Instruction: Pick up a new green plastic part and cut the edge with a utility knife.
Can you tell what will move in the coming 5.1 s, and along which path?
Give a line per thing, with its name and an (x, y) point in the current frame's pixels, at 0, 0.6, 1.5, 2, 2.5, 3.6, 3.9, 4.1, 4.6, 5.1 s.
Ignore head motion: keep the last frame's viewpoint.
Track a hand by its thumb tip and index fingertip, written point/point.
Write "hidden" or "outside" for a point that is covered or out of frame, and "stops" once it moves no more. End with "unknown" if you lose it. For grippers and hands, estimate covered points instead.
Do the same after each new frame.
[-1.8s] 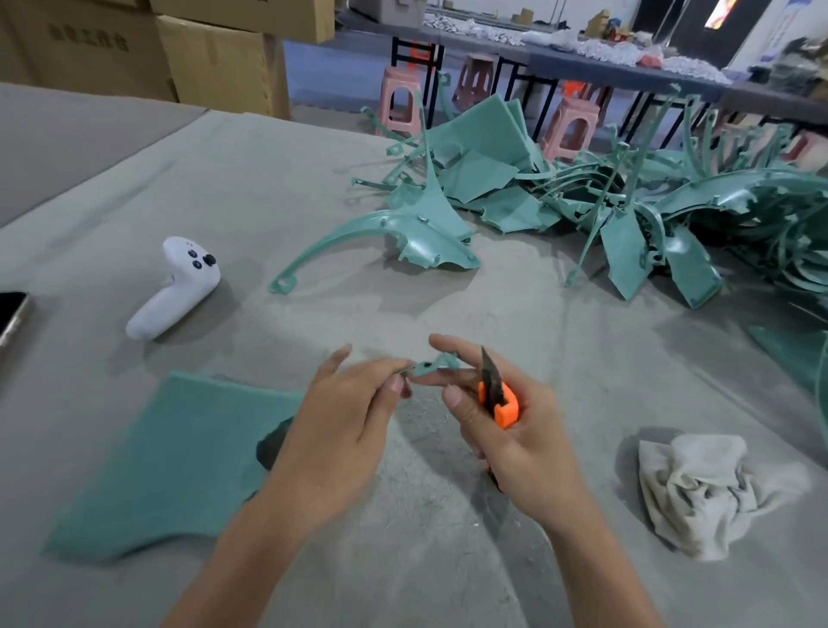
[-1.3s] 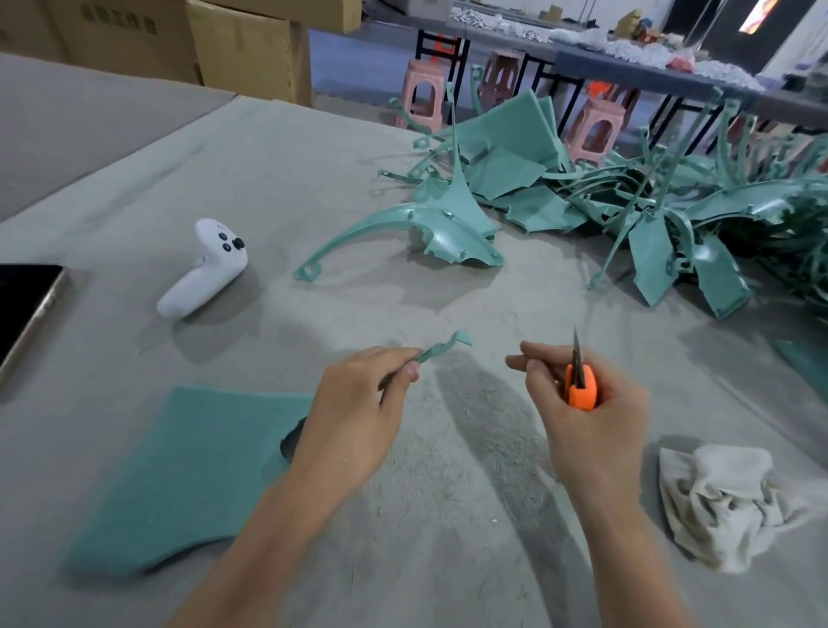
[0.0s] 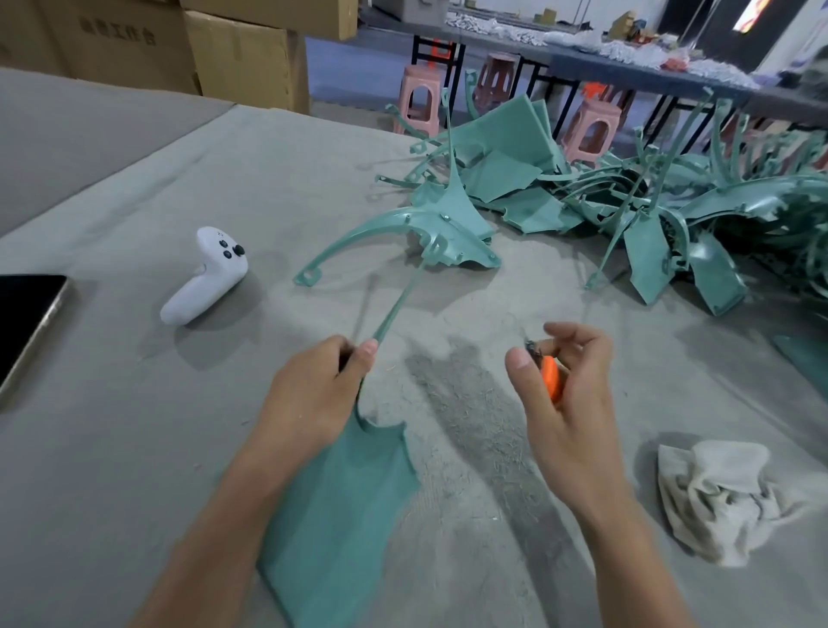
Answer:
green plastic part: (356, 486) (405, 523) (406, 534) (406, 535) (411, 538) stops
orange utility knife: (550, 377) (550, 377) (555, 377) (552, 378) (553, 382) (568, 387) (573, 384) (560, 391) (568, 388) (570, 384)
left hand: (371, 338)/(358, 376) (442, 393)/(437, 416) (459, 429)/(459, 411) (462, 429)/(461, 408) (462, 430)/(463, 404) (466, 436)/(472, 430) (467, 440)/(474, 429) (466, 436)/(473, 428) (466, 440)/(473, 426) (469, 439)/(477, 432)
right hand: (521, 353)/(542, 332) (511, 355)/(514, 345) (517, 353)/(514, 346) (513, 355)/(513, 351) (507, 361)/(511, 350) (519, 363)/(529, 351) (524, 359)/(534, 346) (514, 366)/(521, 354) (519, 363)/(527, 350) (524, 356)/(536, 346)

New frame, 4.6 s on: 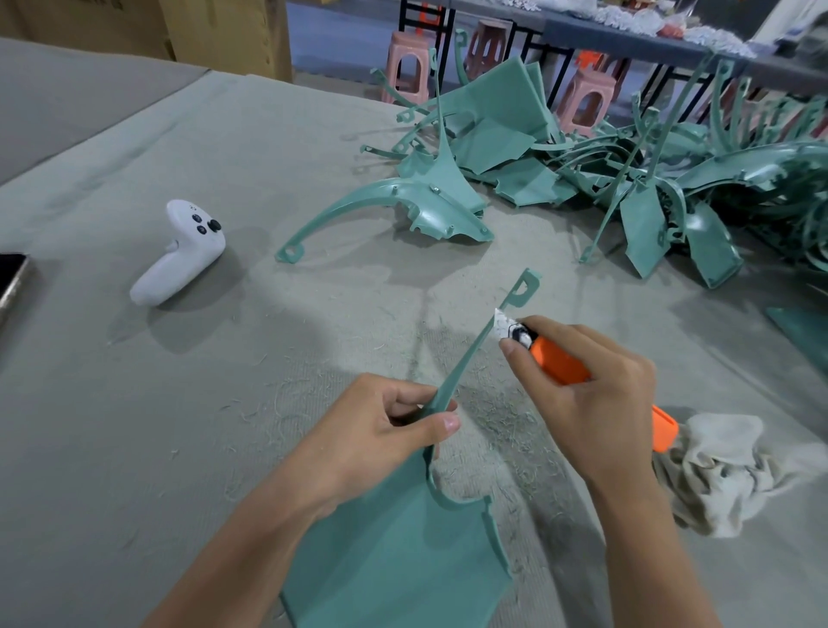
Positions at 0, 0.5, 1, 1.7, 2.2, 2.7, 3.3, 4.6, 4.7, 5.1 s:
green plastic part: (401, 524) (403, 526) (406, 518) (416, 530) (415, 531) (416, 527) (419, 531) (449, 454) (441, 409) (431, 316)
orange utility knife: (564, 364) (566, 360) (587, 360) (592, 357) (575, 360) (589, 393) (590, 393) (606, 366) (639, 358) (542, 370)
left hand: (458, 420)/(464, 405) (460, 419)/(469, 411) (459, 404)/(470, 392) (483, 440)/(473, 423) (478, 439)/(471, 437) (476, 439)/(470, 438) (485, 441)/(487, 434) (409, 344)/(412, 360) (379, 325)/(379, 339) (379, 328)/(403, 316)
right hand: (513, 340)/(521, 325) (518, 332)/(531, 321) (545, 323)/(555, 319) (533, 315)/(541, 332) (536, 341)/(550, 344) (559, 318)/(550, 315) (567, 321)/(564, 318) (560, 303)/(546, 310) (604, 298)/(580, 304) (463, 374)/(490, 334)

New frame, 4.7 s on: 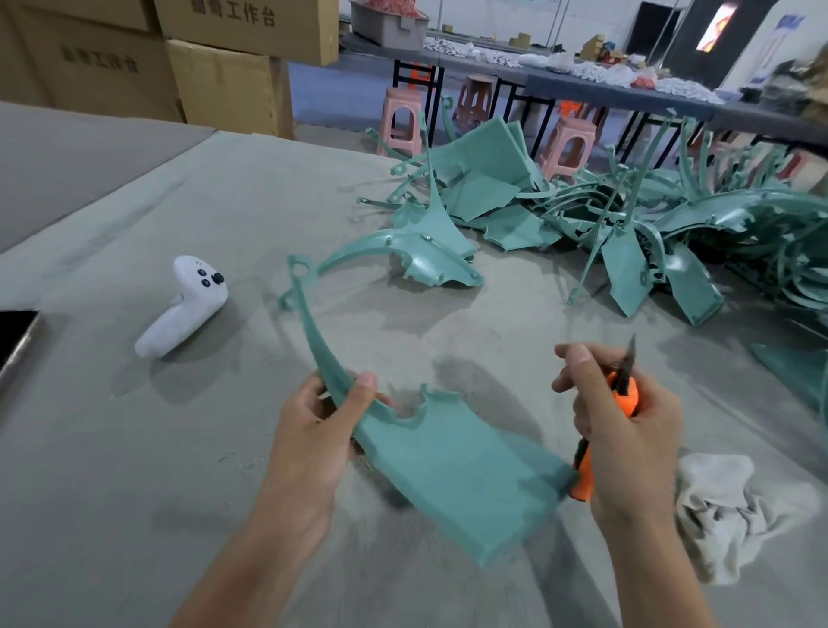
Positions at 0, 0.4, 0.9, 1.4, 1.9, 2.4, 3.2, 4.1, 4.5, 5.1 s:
green plastic part: (433, 456) (423, 363) (453, 380) (463, 368) (484, 378) (469, 420) (447, 431) (442, 433) (447, 429) (469, 419)
orange utility knife: (617, 404) (529, 415) (512, 427) (527, 414) (540, 408) (525, 410) (501, 434) (498, 436) (501, 433) (530, 400)
left hand: (373, 374)/(374, 387) (373, 376)/(396, 364) (391, 375)/(390, 366) (339, 351)/(341, 339) (356, 365)/(358, 360) (369, 365)/(373, 362) (345, 354)/(350, 352) (332, 368)/(342, 366) (351, 360)/(353, 356) (354, 355)/(387, 365)
right hand: (581, 348)/(560, 352) (453, 421)/(480, 379) (468, 428)/(478, 426) (493, 415)/(500, 405) (513, 419)/(520, 366) (482, 408)/(507, 368) (455, 424)/(483, 390) (450, 430)/(475, 403) (453, 429)/(477, 395) (483, 388)/(510, 369)

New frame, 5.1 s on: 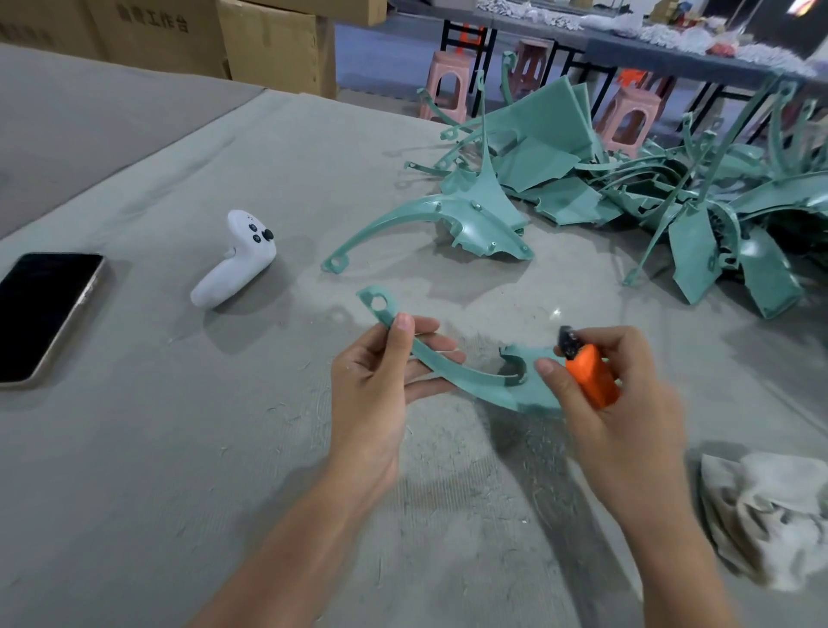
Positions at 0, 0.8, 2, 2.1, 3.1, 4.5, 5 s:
green plastic part: (524, 391) (550, 330) (462, 313) (464, 316) (482, 328) (496, 342) (503, 342)
orange utility knife: (593, 377) (678, 389) (552, 399) (550, 400) (570, 403) (578, 406) (581, 411)
left hand: (407, 315)/(439, 329) (374, 294)/(412, 303) (462, 355)/(485, 377) (471, 361)/(488, 383) (475, 388)/(505, 398) (483, 393)/(515, 399) (486, 397)/(512, 409)
right hand: (542, 360)/(571, 343) (638, 331)/(615, 356) (506, 375)/(504, 371) (503, 377)/(502, 369) (515, 374)/(514, 373) (521, 376)/(516, 370) (527, 383)/(524, 373)

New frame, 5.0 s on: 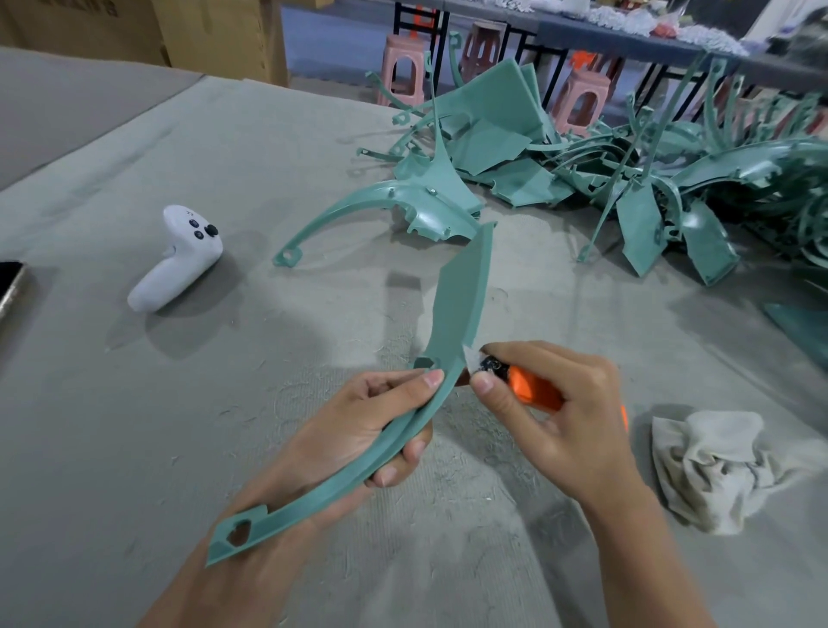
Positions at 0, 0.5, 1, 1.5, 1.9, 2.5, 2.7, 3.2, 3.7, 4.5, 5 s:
green plastic part: (454, 326) (452, 329) (454, 324) (474, 336) (473, 333) (471, 330) (469, 335) (476, 331) (457, 328) (451, 292) (428, 283)
orange utility knife: (534, 388) (534, 380) (534, 387) (589, 369) (543, 386) (539, 388) (542, 378) (543, 387) (589, 351) (623, 388) (601, 400)
left hand: (440, 383)/(468, 392) (442, 391)/(472, 401) (440, 384)/(469, 395) (451, 394)/(490, 397) (446, 394)/(486, 406) (453, 398)/(485, 407) (443, 398)/(484, 406) (445, 401)/(484, 411) (445, 379)/(472, 386) (448, 376)/(467, 375) (428, 375)/(443, 368)
right hand: (481, 366)/(480, 356) (484, 350)/(482, 346) (479, 367)/(479, 357) (537, 339)/(530, 332) (487, 363)/(483, 353) (484, 367)/(482, 361) (493, 351)/(487, 348) (487, 363)/(483, 353) (564, 314)/(533, 331) (589, 315)/(585, 349) (565, 370)/(594, 339)

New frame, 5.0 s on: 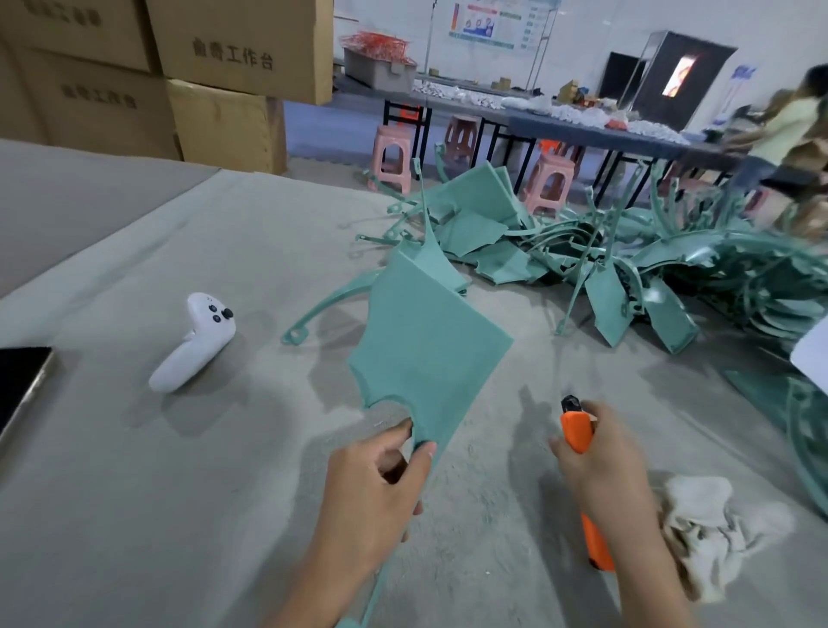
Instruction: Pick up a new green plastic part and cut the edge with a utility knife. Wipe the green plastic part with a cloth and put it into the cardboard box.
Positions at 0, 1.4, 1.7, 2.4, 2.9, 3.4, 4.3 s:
green plastic part: (424, 363) (437, 376) (444, 412) (453, 393) (501, 381) (475, 466) (467, 451)
off-white cloth: (712, 531) (628, 402) (483, 358) (601, 326) (397, 376) (461, 384) (466, 385)
left hand: (426, 447)/(440, 440) (425, 454)/(435, 441) (441, 471)/(458, 463) (424, 464)/(443, 453) (434, 474)/(444, 480) (430, 500)/(460, 482) (423, 494)/(448, 468)
right hand: (550, 437)/(574, 407) (648, 392)/(632, 352) (477, 313)/(474, 300) (572, 315)/(585, 319) (403, 394)/(380, 352) (465, 392)/(436, 379) (465, 395)/(431, 373)

